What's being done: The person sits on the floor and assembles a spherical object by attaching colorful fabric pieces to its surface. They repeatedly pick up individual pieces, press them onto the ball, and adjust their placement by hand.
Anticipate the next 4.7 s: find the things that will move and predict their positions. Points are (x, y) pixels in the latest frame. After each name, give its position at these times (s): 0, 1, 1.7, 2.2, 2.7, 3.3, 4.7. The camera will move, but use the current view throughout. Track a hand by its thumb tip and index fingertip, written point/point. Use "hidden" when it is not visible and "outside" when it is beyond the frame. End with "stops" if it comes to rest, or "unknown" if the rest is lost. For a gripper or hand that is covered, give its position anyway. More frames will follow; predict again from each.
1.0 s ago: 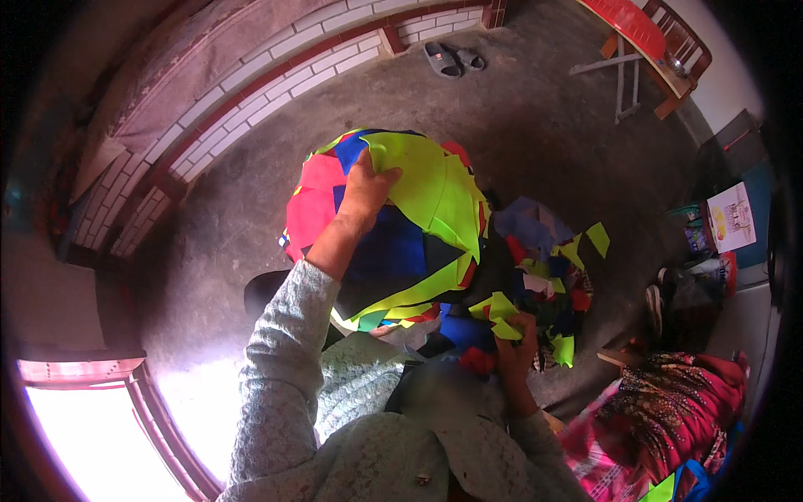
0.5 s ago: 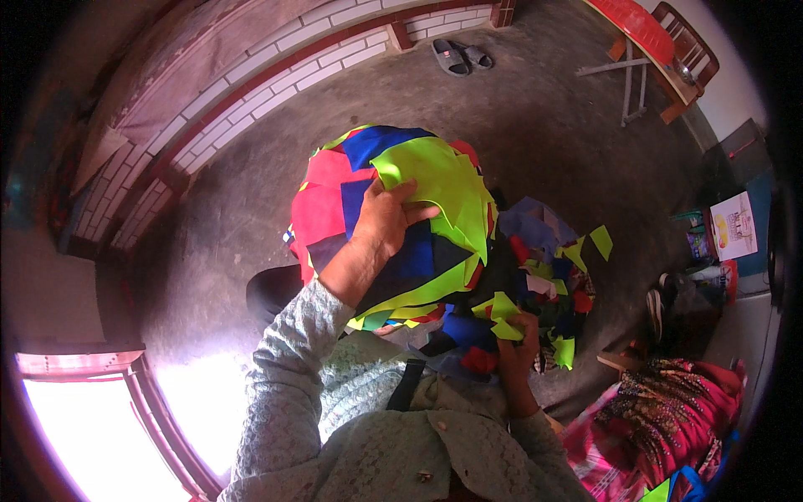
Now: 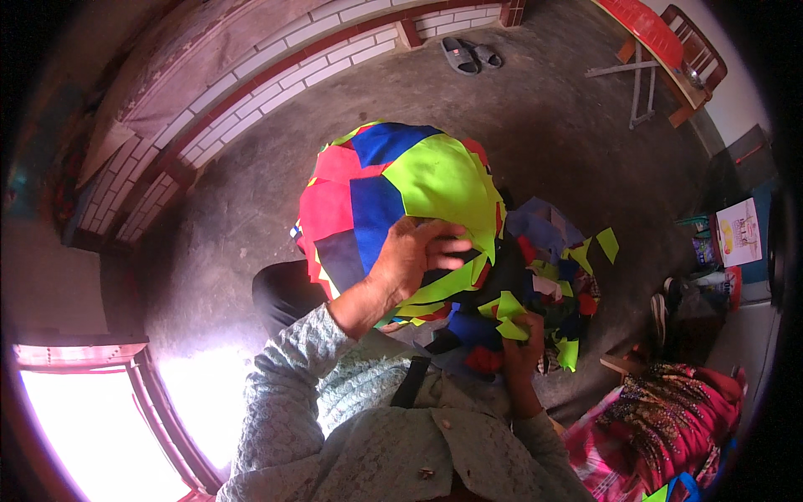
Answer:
neon green fabric piece: (507, 315) (512, 310) (514, 289) (495, 299) (469, 264) (472, 270) (357, 177)
bunch of red and blue fabric scraps: (478, 341) (483, 338) (492, 329) (488, 341) (479, 316) (530, 318) (537, 309)
left hand: (438, 221)/(446, 216) (410, 187)/(387, 146) (476, 271)/(479, 220) (498, 300)/(501, 292) (461, 249)/(466, 246) (444, 231)/(458, 222) (415, 190)/(401, 154)
right hand: (506, 329)/(518, 321) (509, 327)/(523, 315) (512, 305)/(519, 287) (490, 319)/(500, 300) (498, 311)/(504, 292) (548, 307)/(547, 292) (542, 305)/(542, 288)

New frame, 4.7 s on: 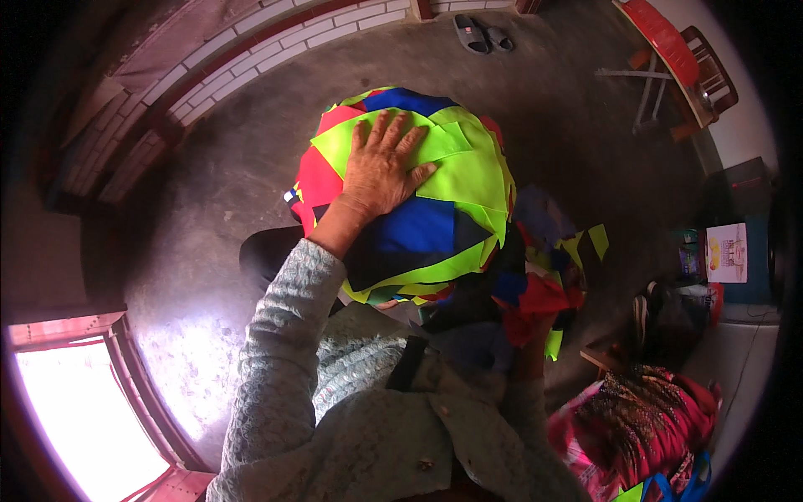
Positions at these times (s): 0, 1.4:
bunch of red and blue fabric scraps: (532, 299) (499, 249)
right hand: (537, 295)/(538, 278) (519, 225)/(519, 212)

